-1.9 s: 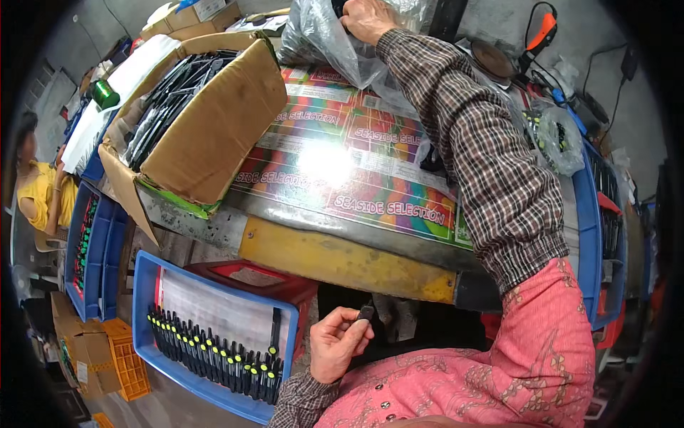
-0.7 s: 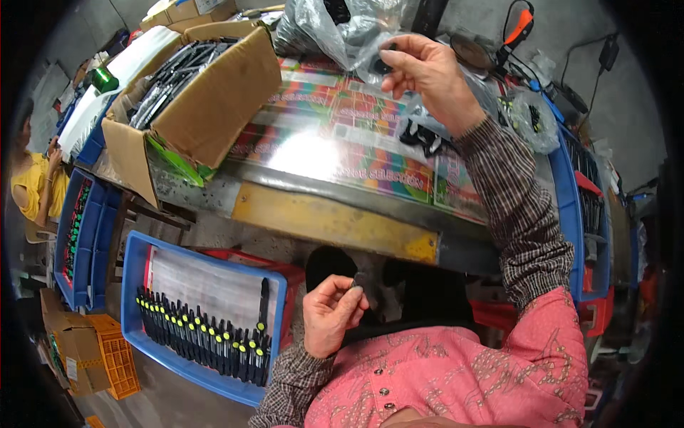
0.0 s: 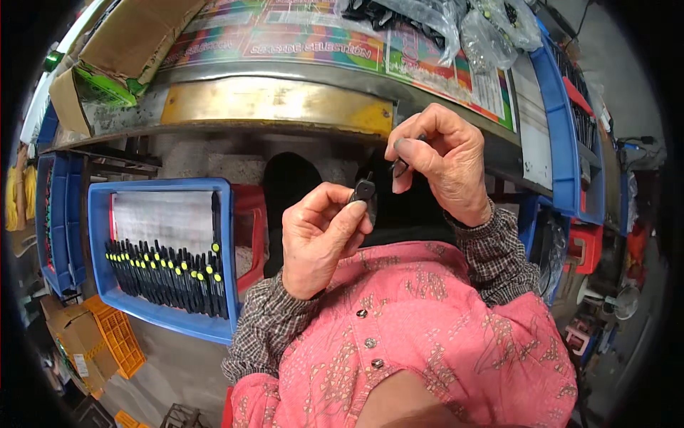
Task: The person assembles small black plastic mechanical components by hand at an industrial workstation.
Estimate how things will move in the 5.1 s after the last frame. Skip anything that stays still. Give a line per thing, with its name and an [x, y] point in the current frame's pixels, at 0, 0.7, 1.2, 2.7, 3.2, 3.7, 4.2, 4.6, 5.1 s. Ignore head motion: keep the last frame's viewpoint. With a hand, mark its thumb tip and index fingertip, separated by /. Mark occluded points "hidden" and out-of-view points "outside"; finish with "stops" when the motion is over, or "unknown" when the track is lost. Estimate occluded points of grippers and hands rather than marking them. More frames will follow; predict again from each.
black plastic arm with hinge end: [362, 196] [378, 200] [381, 206] [389, 219] [380, 222] [378, 223] [377, 219] [375, 214] [375, 195]
black plastic stem with round hub: [403, 162] [406, 172] [400, 187] [405, 200] [388, 207] [386, 209] [384, 206] [382, 203] [383, 179]
left hand: [357, 205]/[360, 204] [375, 210]/[378, 208] [381, 214]/[382, 213] [387, 228]/[386, 220] [381, 220]/[386, 225] [381, 221]/[384, 225] [379, 218]/[382, 222] [378, 216]/[378, 220] [375, 197]/[377, 198]
right hand: [396, 143]/[400, 140] [409, 162]/[408, 155] [399, 173]/[397, 176] [404, 202]/[397, 194] [385, 191]/[383, 200] [384, 193]/[384, 202] [382, 191]/[381, 200] [380, 192]/[376, 192] [443, 144]/[442, 124]

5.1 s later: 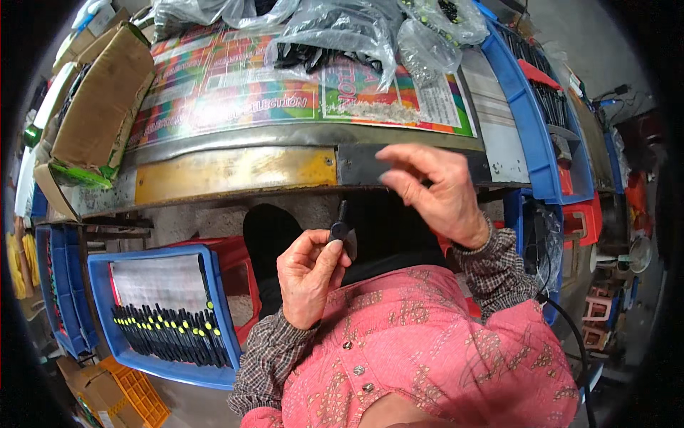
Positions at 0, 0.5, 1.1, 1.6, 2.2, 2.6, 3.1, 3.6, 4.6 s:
tiny metal spring: hidden hidden hidden hidden hidden [417, 89] [362, 218] [343, 230] [336, 232]
right hand: [388, 176]/[383, 156] [437, 51]/[435, 48] [425, 54]/[423, 53] [429, 51]/[430, 48] [434, 43]/[433, 38] [428, 96]/[421, 86] [369, 221]/[366, 214] [349, 236]/[352, 224] [342, 233]/[350, 226]

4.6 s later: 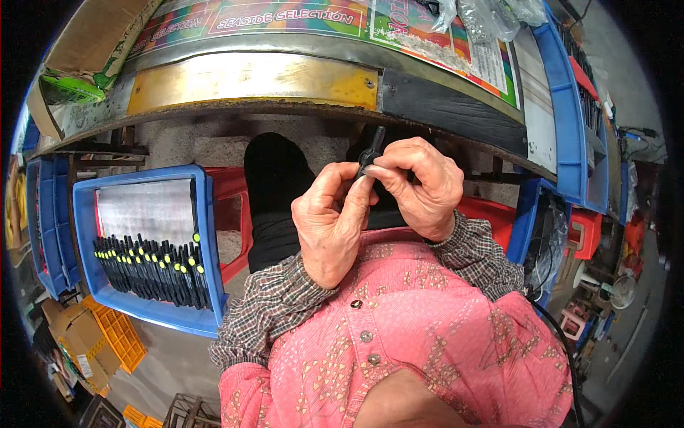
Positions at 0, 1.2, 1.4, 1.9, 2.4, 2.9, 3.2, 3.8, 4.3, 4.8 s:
black plastic arm with hinge end: [361, 171] [363, 175] [362, 172] [361, 172] [359, 172] [358, 172] [356, 173] [368, 183] [368, 183] [363, 179]
black plastic stem with round hub: [373, 149] [374, 151] [371, 150] [370, 150] [368, 151] [368, 151] [367, 151] [379, 168] [379, 168] [376, 159]
right hand: [371, 168]/[384, 162] [366, 161]/[373, 161] [371, 159]/[372, 163] [369, 160]/[370, 165] [371, 152]/[369, 161] [367, 158]/[369, 166] [364, 165]/[369, 167] [379, 151]/[369, 157] [380, 148]/[372, 159] [368, 170]/[368, 169]

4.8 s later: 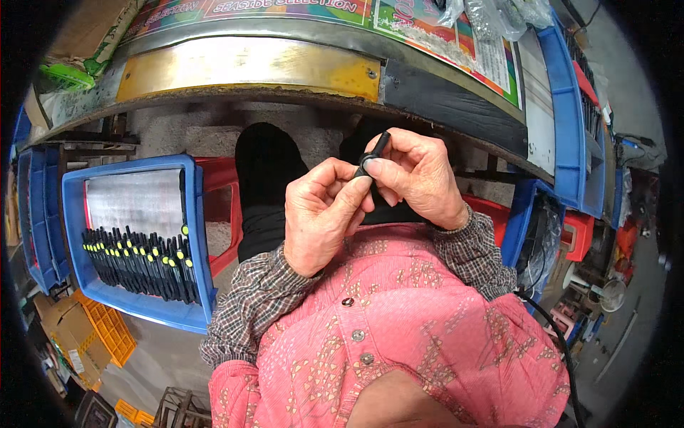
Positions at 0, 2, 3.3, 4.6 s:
left hand: [365, 178]/[368, 181] [361, 175]/[361, 177] [359, 174]/[359, 175] [351, 177]/[352, 151]
right hand: [366, 164]/[366, 163] [361, 159]/[360, 159] [364, 159]/[356, 150] [370, 139]/[364, 144]

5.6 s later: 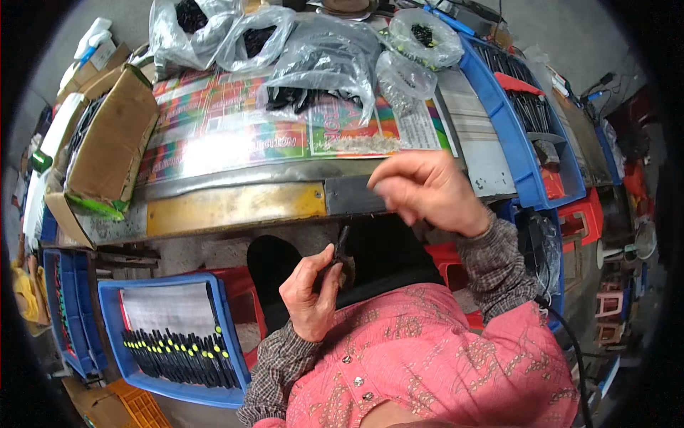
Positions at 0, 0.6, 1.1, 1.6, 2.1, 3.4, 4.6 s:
black plastic arm with hinge end: [330, 265] [325, 251] [324, 247] [327, 248] [327, 247] [334, 263] [343, 264]
black plastic stem with round hub: [341, 243] [332, 232] [330, 229] [331, 230] [332, 229] [340, 242] [350, 244]
small black and yellow-green button: hidden hidden hidden hidden [428, 31] [345, 257] [354, 260]
left hand: [333, 266]/[330, 249] [326, 256]/[323, 240] [324, 254]/[321, 239] [327, 255]/[323, 239] [327, 255]/[323, 239] [332, 271]/[332, 255] [344, 271]/[342, 252]
right hand: [382, 188]/[375, 187] [427, 36]/[428, 35] [421, 39]/[424, 37] [422, 45]/[421, 41] [429, 31]/[428, 30] [350, 260]/[343, 247] [354, 267]/[353, 249]

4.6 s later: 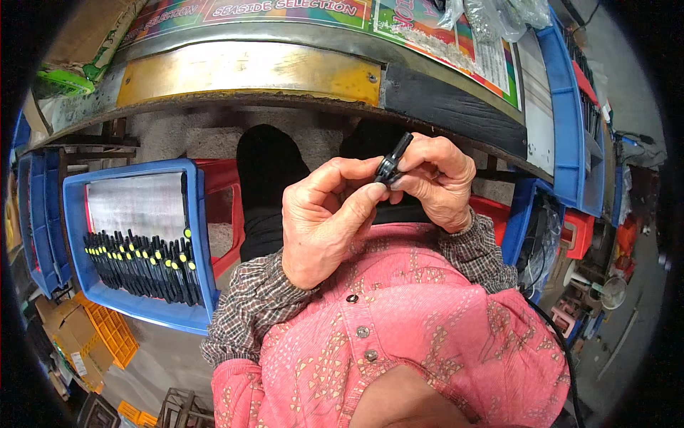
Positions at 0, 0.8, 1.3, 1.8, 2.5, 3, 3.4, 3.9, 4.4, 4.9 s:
black plastic arm with hinge end: [379, 180] [383, 188] [381, 181] [370, 178] [363, 172] [362, 170] [358, 169] [361, 168] [365, 173] [364, 174]
black plastic stem with round hub: [395, 155] [407, 164] [400, 161] [389, 159] [381, 152] [374, 148] [370, 146] [374, 146] stops
small black and yellow-green button: [394, 178] [401, 186] [394, 178] [386, 175] [377, 168] [373, 165] [370, 162] [372, 162] [375, 166] [376, 167]
left hand: [379, 189]/[382, 164] [378, 197]/[386, 173] [369, 192]/[381, 171] [365, 190]/[370, 170] [358, 181]/[361, 165] [361, 181]/[365, 159] [357, 181]/[360, 159] [360, 182]/[362, 159] stops
right hand: [391, 188]/[397, 164] [394, 187]/[415, 158] [391, 184]/[414, 158] [388, 182]/[406, 159] [387, 175]/[394, 161] [373, 174]/[382, 157] [367, 173]/[382, 151] [366, 170]/[379, 159] [373, 159]/[380, 173] [375, 163]/[375, 138]

